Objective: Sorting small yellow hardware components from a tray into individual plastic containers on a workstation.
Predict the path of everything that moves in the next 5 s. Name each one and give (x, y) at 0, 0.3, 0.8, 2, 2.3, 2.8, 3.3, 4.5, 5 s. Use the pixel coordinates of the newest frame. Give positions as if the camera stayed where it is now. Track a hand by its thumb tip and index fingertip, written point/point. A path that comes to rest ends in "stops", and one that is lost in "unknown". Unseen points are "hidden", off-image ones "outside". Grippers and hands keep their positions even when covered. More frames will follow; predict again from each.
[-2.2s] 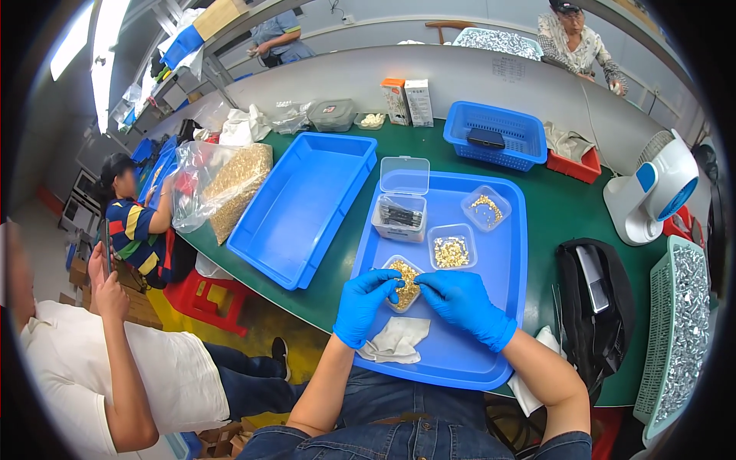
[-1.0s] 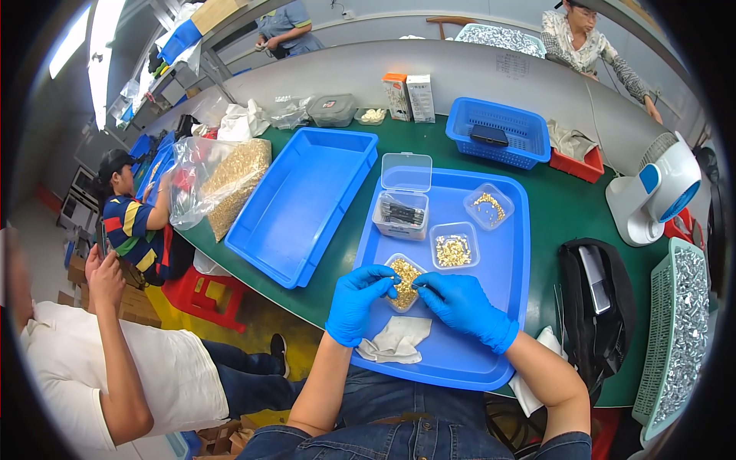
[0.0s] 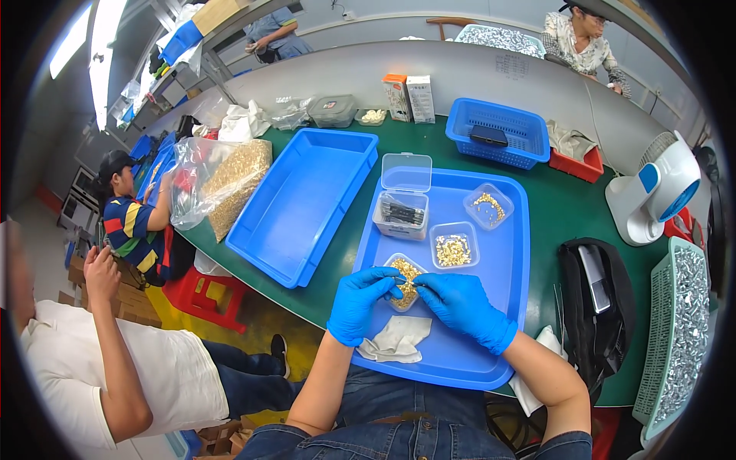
left hand: (392, 280)/(398, 271) (391, 281)/(396, 272) (396, 285)/(401, 276) (392, 281)/(398, 274) (392, 284)/(396, 276) (405, 291)/(407, 276) (395, 280)/(398, 272) stops

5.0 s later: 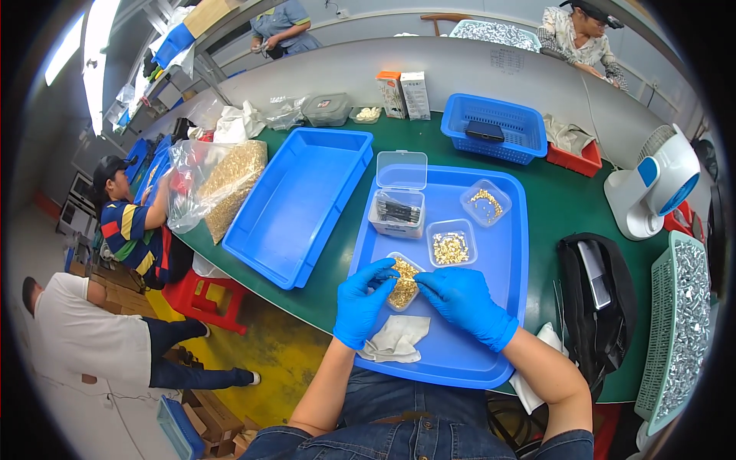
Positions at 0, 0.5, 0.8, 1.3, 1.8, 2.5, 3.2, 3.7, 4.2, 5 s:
left hand: (394, 283)/(392, 260) (394, 284)/(396, 260) (396, 284)/(395, 266) (393, 283)/(397, 271) (397, 286)/(400, 272) (394, 286)/(395, 277) stops

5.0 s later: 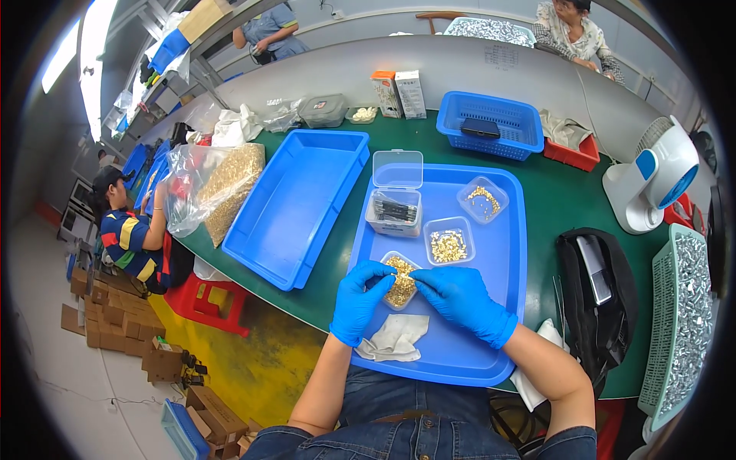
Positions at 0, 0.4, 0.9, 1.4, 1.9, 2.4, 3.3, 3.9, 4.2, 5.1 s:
thin dark metal pin tool: (408, 277) (408, 280) (408, 276) (408, 277) (409, 278) (430, 269) (414, 277) (410, 278) stops
left hand: (390, 281)/(392, 274) (397, 285)/(397, 276) (388, 280)/(390, 270) (388, 281)/(389, 271) (392, 285)/(393, 275) (409, 283)/(407, 266) (391, 276)/(394, 268) (392, 277)/(393, 269) (389, 280)/(390, 271) (395, 283)/(398, 273)

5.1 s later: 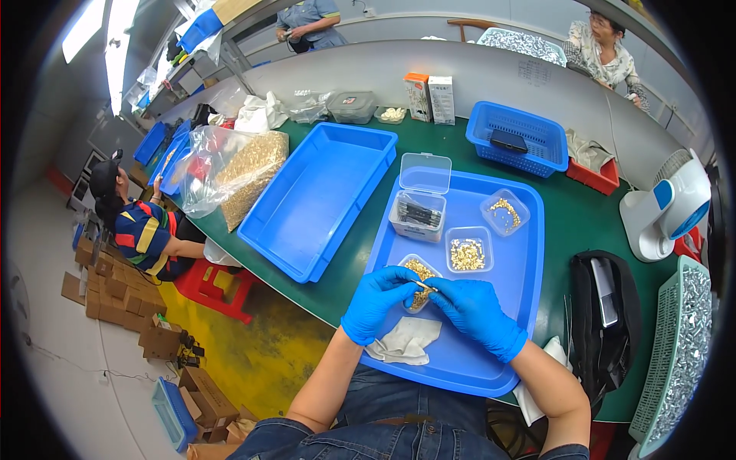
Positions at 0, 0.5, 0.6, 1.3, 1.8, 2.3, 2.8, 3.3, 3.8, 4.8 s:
thin dark metal pin tool: (427, 287) (424, 283) (424, 283) (423, 283) (422, 287) (426, 284) (423, 284) (424, 285) (447, 265) (431, 281)
left hand: (412, 286)/(416, 276) (405, 281)/(410, 271) (406, 281)/(410, 271) (406, 281)/(410, 272) (407, 288)/(410, 277) (406, 284)/(409, 265) (407, 280)/(408, 261) (408, 283)/(412, 268) (413, 280)/(418, 266) (410, 279)/(413, 270)
right hand: (434, 299)/(430, 284) (436, 297)/(430, 284) (436, 297)/(430, 283) (436, 296)/(430, 283) (434, 302)/(429, 288) (434, 299)/(429, 286) (435, 298)/(429, 286) (433, 298)/(428, 285) (452, 278)/(448, 264) (437, 291)/(434, 280)

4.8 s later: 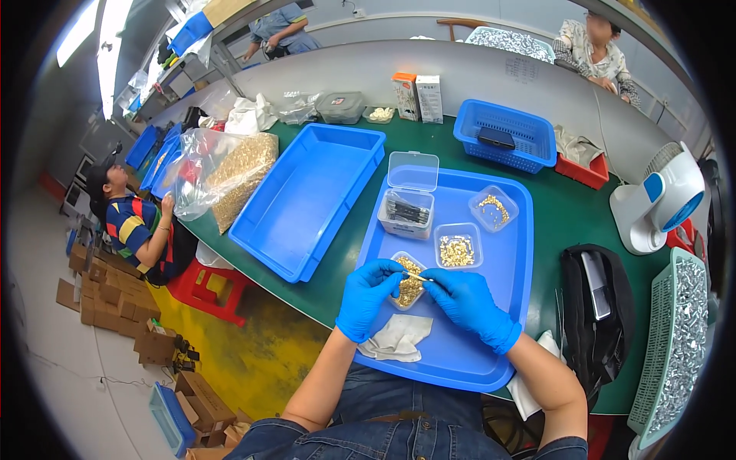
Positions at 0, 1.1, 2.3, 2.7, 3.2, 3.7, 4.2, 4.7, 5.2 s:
thin dark metal pin tool: (421, 278) (417, 282) (417, 281) (417, 285) (454, 244) (465, 245) (460, 244) (458, 244) (444, 245)
left hand: (399, 277)/(402, 267) (400, 283)/(402, 268) (401, 284)/(400, 258) (402, 286)/(403, 258) (435, 252)/(435, 224) (475, 250)/(475, 240) (472, 246)/(473, 239) (471, 244)/(471, 238) (460, 243)/(462, 238)
right hand: (426, 288)/(423, 277) (429, 291)/(421, 284) (428, 291)/(424, 281) (425, 295)/(420, 284) (461, 252)/(455, 238) (475, 239)/(472, 218) (480, 234)/(475, 215) (481, 239)/(483, 234) (487, 232)/(489, 225)

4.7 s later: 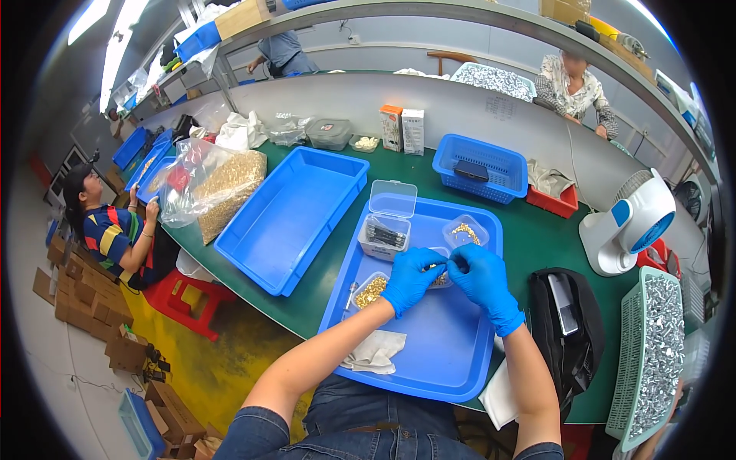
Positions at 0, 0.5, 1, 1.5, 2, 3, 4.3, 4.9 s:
thin dark metal pin tool: (431, 267) (418, 267) (408, 277) (397, 288) (386, 300) stops
left hand: (443, 267)/(443, 262) (433, 266)/(435, 261) (386, 297)/(385, 287) (375, 297)/(378, 289) (373, 297)/(378, 288) (374, 302)/(379, 292) (373, 296)/(375, 291) (371, 295)/(376, 290)
right hand: (453, 262)/(455, 258) (458, 256)/(460, 249) (432, 282)/(427, 271) (403, 305)/(399, 295) (399, 308)/(394, 298) (401, 309)/(394, 300) (402, 302)/(397, 292) (401, 307)/(394, 297)

